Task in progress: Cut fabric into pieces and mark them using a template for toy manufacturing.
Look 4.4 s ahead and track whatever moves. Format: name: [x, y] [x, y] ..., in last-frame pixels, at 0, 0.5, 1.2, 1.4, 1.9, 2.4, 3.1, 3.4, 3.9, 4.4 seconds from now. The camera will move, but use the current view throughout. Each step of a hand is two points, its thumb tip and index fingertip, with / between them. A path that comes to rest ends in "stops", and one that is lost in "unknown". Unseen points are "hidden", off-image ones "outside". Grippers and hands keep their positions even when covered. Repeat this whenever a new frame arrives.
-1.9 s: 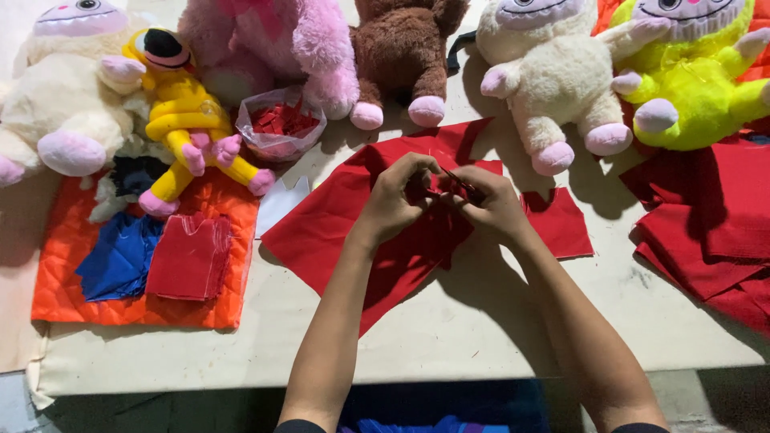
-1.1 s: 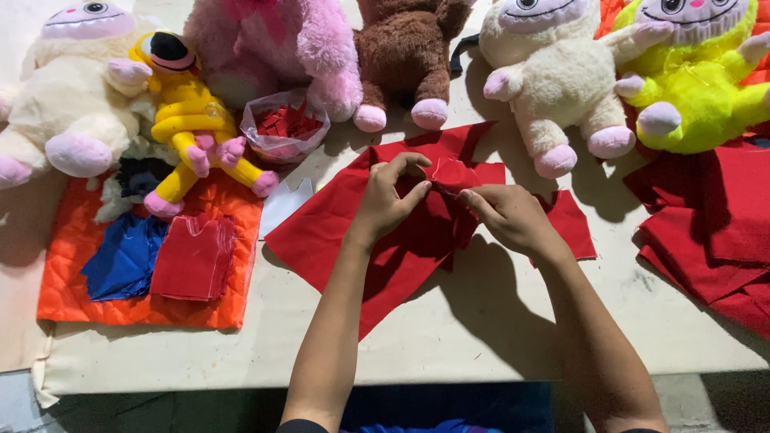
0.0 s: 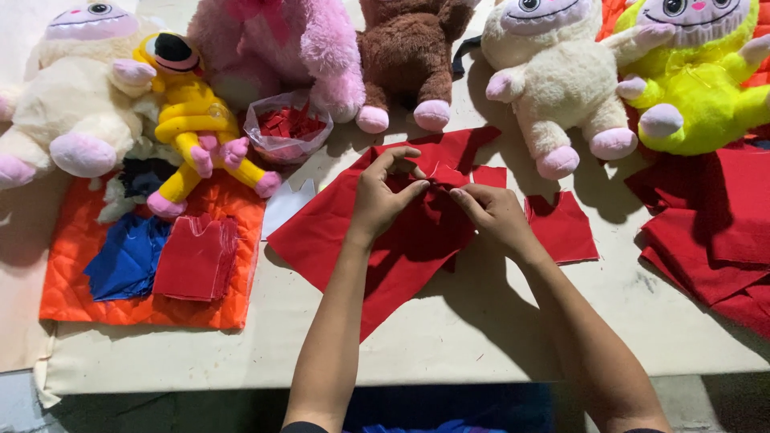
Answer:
small black thread snips: [445, 189] [452, 190] [446, 189] [445, 189] [445, 188] [459, 192] [497, 174] [498, 174] [472, 186] [444, 204]
left hand: [427, 186]/[421, 155] [431, 184]/[426, 158] [429, 184]/[424, 156] [430, 184]/[424, 155] [430, 187]/[425, 156] [424, 191]/[428, 170] [422, 198]/[429, 185] [422, 196]/[430, 186] [425, 200]/[433, 193] [423, 196]/[432, 182]
right hand: [457, 191]/[452, 207] [467, 190]/[469, 218] [459, 191]/[455, 208] [457, 191]/[455, 213] [460, 190]/[456, 211] [452, 204]/[455, 176] [489, 181]/[481, 168] [487, 176]/[481, 167] [480, 179]/[471, 188] [450, 199]/[456, 233]

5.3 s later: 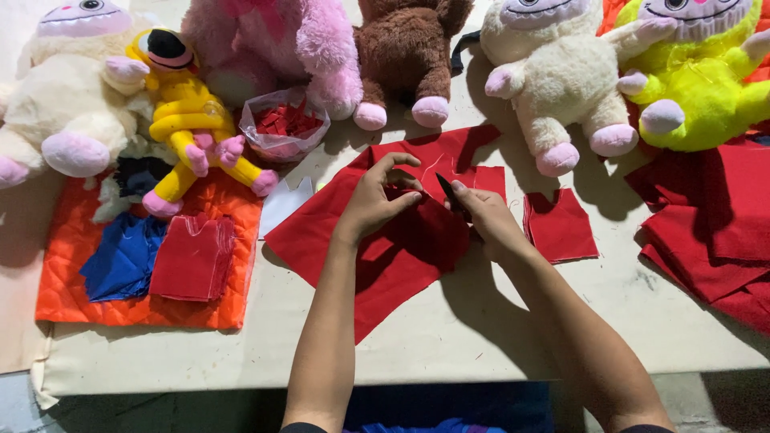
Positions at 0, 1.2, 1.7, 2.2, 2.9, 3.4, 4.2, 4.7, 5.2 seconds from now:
small black thread snips: [449, 192] [459, 182] [442, 196] [435, 201] [464, 184] [494, 105] [479, 105] [488, 141] [461, 136]
small red vest-shaped fabric piece: hidden hidden hidden hidden [433, 198] [455, 150] [401, 102] [437, 208] [420, 174]
left hand: [417, 197]/[420, 160] [421, 200]/[422, 170] [419, 188]/[419, 165] [422, 188]/[424, 163] [405, 184]/[413, 178] [424, 159]/[433, 164] [379, 135]/[394, 131] [339, 122]/[415, 143] [428, 159]/[428, 149]
right hand: [453, 188]/[444, 206] [460, 177]/[454, 184] [449, 198]/[449, 199] [439, 200]/[437, 203] [466, 197]/[469, 184] [465, 137]/[467, 109] [470, 115]/[453, 122] [466, 165]/[456, 159] [470, 127]/[453, 164]

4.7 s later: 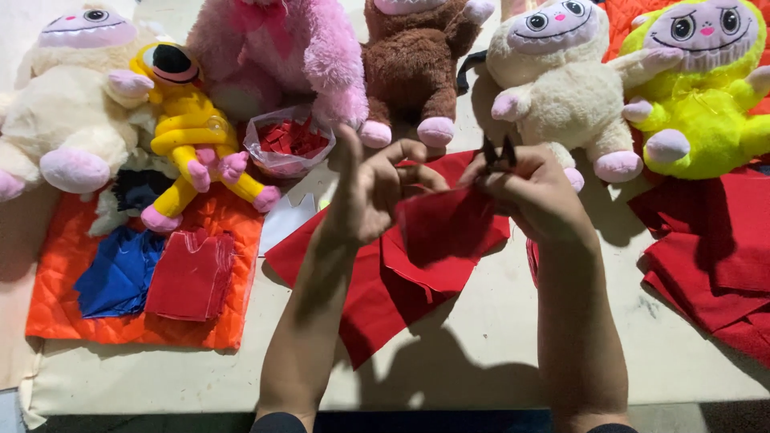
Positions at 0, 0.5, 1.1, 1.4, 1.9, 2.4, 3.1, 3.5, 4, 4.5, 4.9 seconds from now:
small black thread snips: [498, 156] [471, 151] [445, 159] [443, 156] [447, 159] [442, 158] [451, 163] [459, 168] [473, 152] [457, 171] [458, 167]
small red vest-shaped fabric piece: [445, 221] [429, 187] [431, 194] [430, 195] [432, 195] [431, 197] [431, 206] [427, 220] [410, 180] [414, 194] [415, 196]
left hand: [351, 133]/[424, 155] [438, 172]/[437, 162] [436, 162]/[442, 159] [434, 160]/[439, 160] [434, 161]/[440, 161] [440, 165]/[446, 163] [444, 175]/[453, 170] [444, 195]/[453, 183] [410, 156]/[409, 142] [423, 169]/[426, 159] [424, 167]/[427, 159]
right hand: [475, 179]/[466, 173] [481, 142]/[463, 177] [457, 157]/[448, 181] [457, 154]/[446, 178] [459, 154]/[452, 181] [453, 156]/[446, 181] [459, 154]/[457, 190] [456, 170]/[450, 169] [487, 139]/[463, 171] [471, 167]/[472, 199] [470, 164]/[468, 194]

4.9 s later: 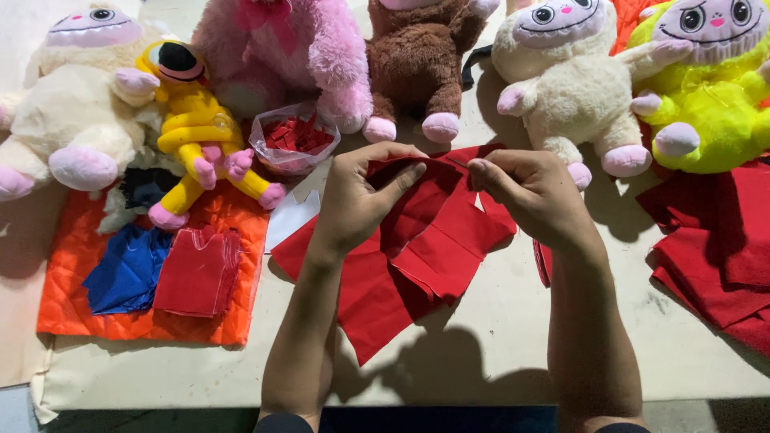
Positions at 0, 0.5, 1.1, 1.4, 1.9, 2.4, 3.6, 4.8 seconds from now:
small black thread snips: [460, 166] [467, 158] [469, 147] [482, 139] [521, 113] [497, 131] [448, 159] [442, 155]
small red vest-shaped fabric piece: [416, 195] [418, 193] [415, 169] [427, 161] [438, 164] [438, 171] [397, 150] [395, 141]
left hand: [425, 166]/[428, 158] [423, 162]/[426, 156] [402, 143]/[413, 136] [399, 132]/[434, 140] [436, 167]/[451, 184] [383, 130]/[439, 134] [432, 155]/[402, 146] [428, 156]/[396, 144]
right hand: [471, 163]/[470, 193] [474, 153]/[473, 185] [471, 146]/[464, 167] [463, 172]/[469, 167] [505, 126]/[484, 132] [464, 155]/[466, 149] [459, 160]/[452, 186] [451, 157]/[446, 185]

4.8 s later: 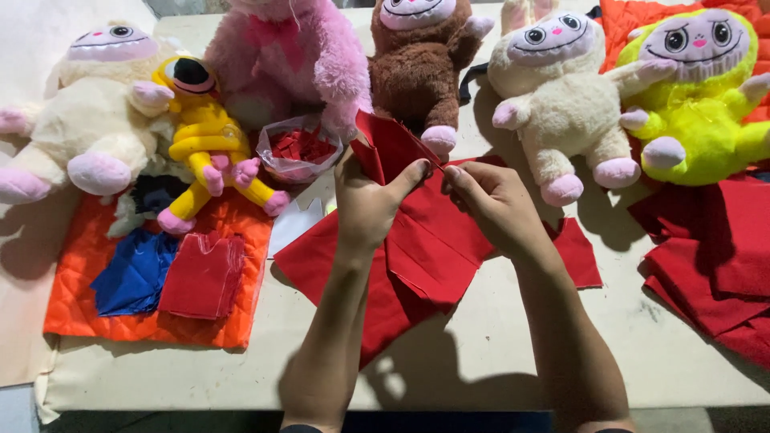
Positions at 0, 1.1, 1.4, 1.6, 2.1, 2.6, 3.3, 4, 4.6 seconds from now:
small red vest-shaped fabric piece: [395, 152] [389, 154] [394, 155] [391, 153] [396, 156] [398, 157] [399, 161] [413, 168] [419, 174]
left hand: [425, 166]/[395, 155] [418, 169]/[387, 159] [433, 170]/[401, 161] [428, 170]/[397, 161] [432, 175]/[403, 158] [436, 179]/[410, 157] [413, 164]/[400, 161] [431, 167]/[423, 153] [437, 170]/[432, 145]
right hand: [447, 167]/[443, 194] [447, 172]/[442, 198] [442, 171]/[439, 198] [443, 170]/[439, 196] [443, 169]/[436, 195] [444, 169]/[437, 196] [455, 159]/[450, 196] [459, 160]/[451, 207] [456, 159]/[450, 198]

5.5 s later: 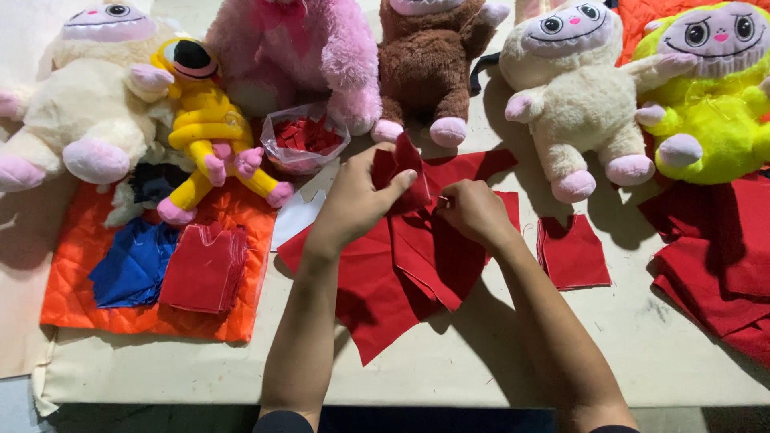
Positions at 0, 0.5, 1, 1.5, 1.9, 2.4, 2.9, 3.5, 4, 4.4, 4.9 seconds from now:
small black thread snips: [440, 197] [371, 108] [458, 114] [479, 141] [464, 156] [461, 148] [467, 143] [507, 172] [582, 197] [591, 214] [586, 215]
small red vest-shaped fabric piece: [407, 176] [413, 223] [415, 187] [425, 193] [423, 188] [427, 185] [431, 193] [463, 205] [564, 229] [563, 234] [565, 236]
left hand: [411, 169]/[411, 163] [429, 214]/[414, 206] [426, 180]/[421, 174] [440, 167]/[429, 156] [433, 158]/[429, 154] [430, 159]/[433, 155] [439, 167]/[439, 160] [442, 187]/[431, 209] [416, 204]/[413, 211] [414, 207]/[408, 218] [416, 208]/[411, 218]
right hand: [438, 210]/[441, 211] [361, 130]/[360, 117] [433, 126]/[424, 118] [459, 155]/[463, 175] [476, 134]/[472, 186] [466, 141]/[466, 189] [451, 149]/[450, 172] [485, 186]/[488, 187] [572, 213]/[575, 215] [569, 225]/[583, 233] [571, 226]/[578, 232]

